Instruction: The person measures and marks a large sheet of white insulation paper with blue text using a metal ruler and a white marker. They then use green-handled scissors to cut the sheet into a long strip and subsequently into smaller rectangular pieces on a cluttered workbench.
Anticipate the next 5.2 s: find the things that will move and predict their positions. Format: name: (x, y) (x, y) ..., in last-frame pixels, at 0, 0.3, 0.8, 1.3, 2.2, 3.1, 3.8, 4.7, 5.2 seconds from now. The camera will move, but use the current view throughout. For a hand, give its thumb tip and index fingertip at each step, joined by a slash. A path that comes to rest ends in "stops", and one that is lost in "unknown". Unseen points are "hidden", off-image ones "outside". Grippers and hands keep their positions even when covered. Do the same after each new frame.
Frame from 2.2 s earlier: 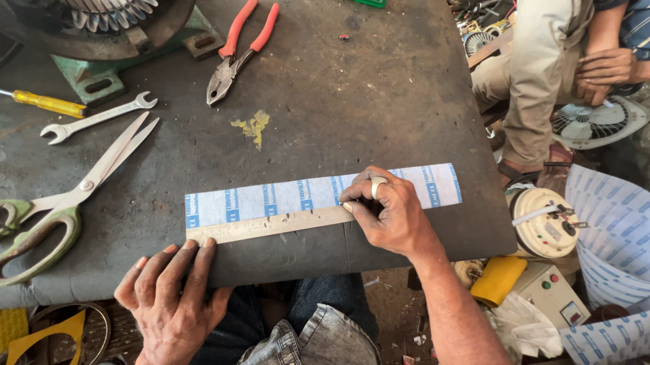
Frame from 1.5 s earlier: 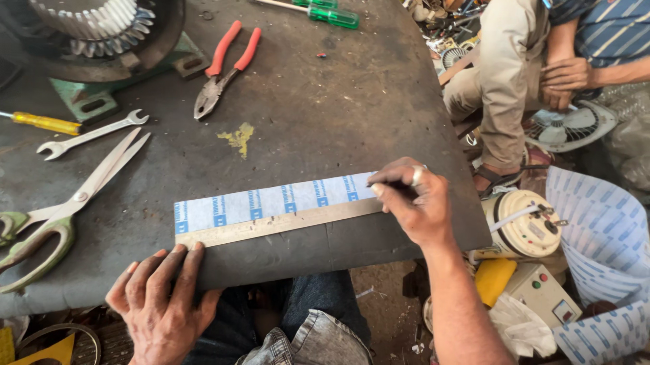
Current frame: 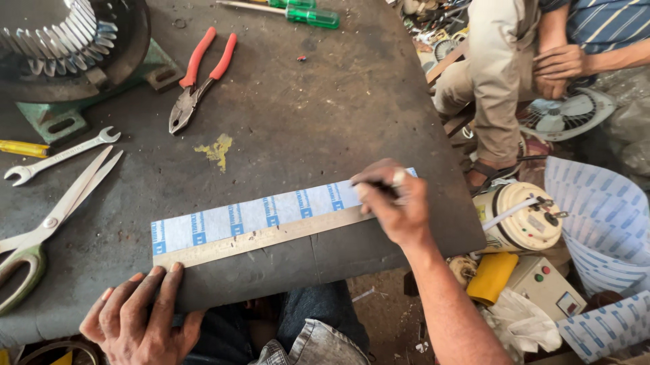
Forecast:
metal ruler: (276, 234) (275, 234) (268, 242) (265, 245) (347, 218) (344, 220) (346, 217) (338, 220) (337, 220)
small marker: (374, 186) (392, 191) (371, 201) (368, 201) (451, 200) (444, 201) (445, 200) (396, 197) (396, 197)
left hand: (209, 303)/(176, 269) (210, 304)/(173, 271) (186, 313)/(161, 278) (180, 320)/(158, 280) (286, 295)/(260, 246) (361, 285)/(347, 226) (364, 280)/(352, 222) stops
right hand: (360, 187)/(357, 185) (384, 194)/(381, 191) (369, 203)/(363, 202) (365, 203)/(361, 201) (446, 196)/(447, 193) (442, 198)/(443, 195) (444, 198)/(444, 194) (395, 197)/(389, 191) (393, 198)/(389, 194)

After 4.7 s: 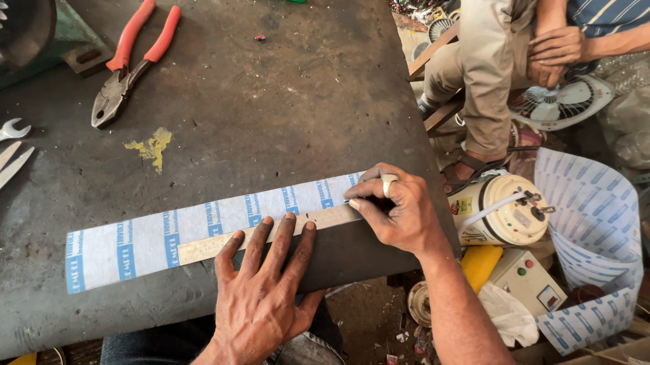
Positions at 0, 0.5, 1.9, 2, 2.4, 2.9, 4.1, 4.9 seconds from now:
small marker: (360, 201) (360, 201) (399, 181) (406, 182) (397, 193) (385, 196) (385, 197) (404, 189)
right hand: (359, 200)/(352, 194) (358, 202)/(352, 197) (393, 180)/(390, 176) (403, 181)/(397, 175) (392, 194)/(388, 189) (382, 197)/(377, 192) (380, 196)/(377, 192) (398, 190)/(394, 184)

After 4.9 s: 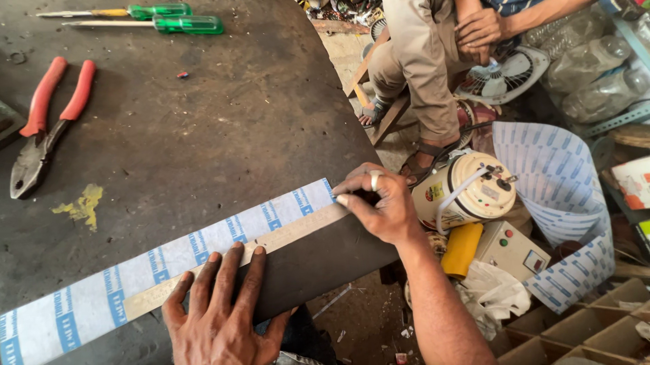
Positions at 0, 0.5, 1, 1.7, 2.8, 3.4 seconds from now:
metal ruler: (250, 250) (247, 251) (251, 249) (179, 360) outside outside
small marker: (349, 195) (360, 191) (401, 160) hidden (117, 335) (72, 319)
left hand: (287, 310)/(257, 256) (285, 308)/(256, 253) (288, 311)/(259, 243) outside outside outside
right hand: (345, 196)/(339, 192) (352, 190)/(347, 188) (405, 151)/(407, 145) outside (110, 344)/(104, 331) (64, 325)/(55, 317)

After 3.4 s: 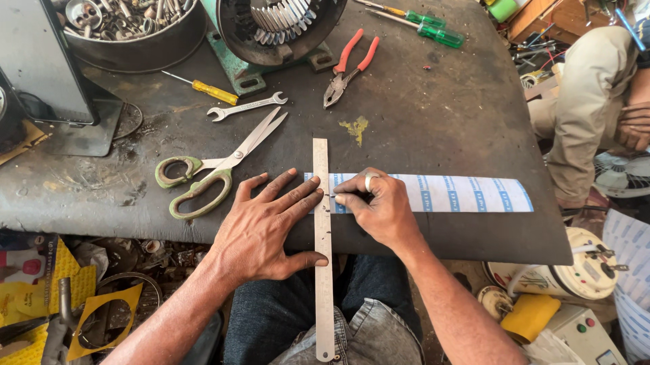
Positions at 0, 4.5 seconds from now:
right hand: (340, 196)/(338, 189) outside

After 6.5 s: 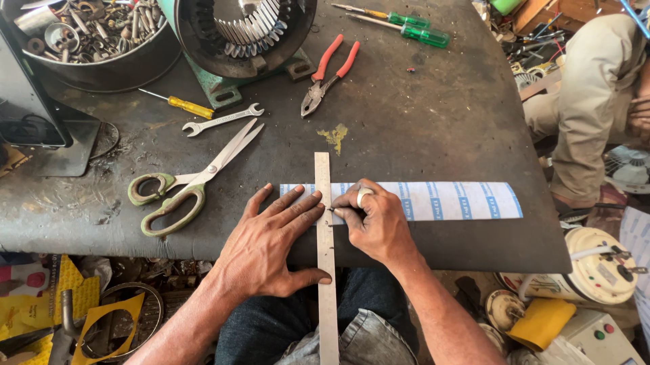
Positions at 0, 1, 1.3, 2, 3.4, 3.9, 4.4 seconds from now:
metal ruler: (326, 259) (351, 262) (353, 259) (354, 259) (376, 258) (382, 253) (382, 253)
small marker: (343, 209) (400, 195) (395, 198) (377, 200) (418, 190) (405, 204) (398, 205)
left hand: (328, 284)/(317, 203) (350, 282)/(340, 203) (355, 279)/(345, 202) (357, 280)/(345, 201) (376, 276)/(366, 199) (384, 274)/(372, 198) (383, 273)/(372, 198)
right hand: (341, 209)/(336, 204) (395, 192)/(393, 187) (387, 196)/(389, 194) (370, 199)/(373, 195) (412, 189)/(413, 185) (397, 204)/(400, 201) (392, 206)/(394, 204)

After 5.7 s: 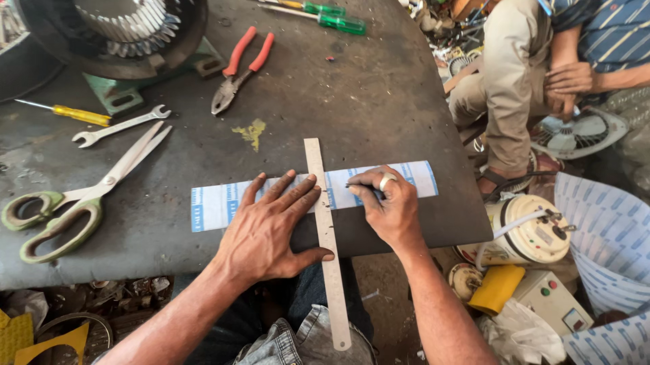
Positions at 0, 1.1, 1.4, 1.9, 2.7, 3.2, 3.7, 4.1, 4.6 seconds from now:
metal ruler: (327, 241) (326, 240) (326, 240) (331, 245) (354, 239) (352, 239) (354, 239) (376, 231) (377, 231)
small marker: (361, 187) (329, 169) (335, 206) (398, 170) (362, 187) (353, 169) (404, 191) (405, 179) (391, 188)
left hand: (330, 260)/(313, 187) (330, 258)/(311, 187) (329, 259)/(311, 188) (335, 260)/(319, 188) (357, 256)/(338, 185) (355, 254)/(338, 185) (356, 255)/(339, 184) (379, 248)/(363, 178) (380, 247)/(363, 177)
right hand: (355, 186)/(355, 180) (328, 171)/(328, 169) (340, 206)/(335, 203) (383, 167)/(384, 164) (358, 186)/(360, 182) (352, 168)/(352, 166) (398, 188)/(397, 186) (397, 181)/(397, 175) (388, 187)/(385, 181)

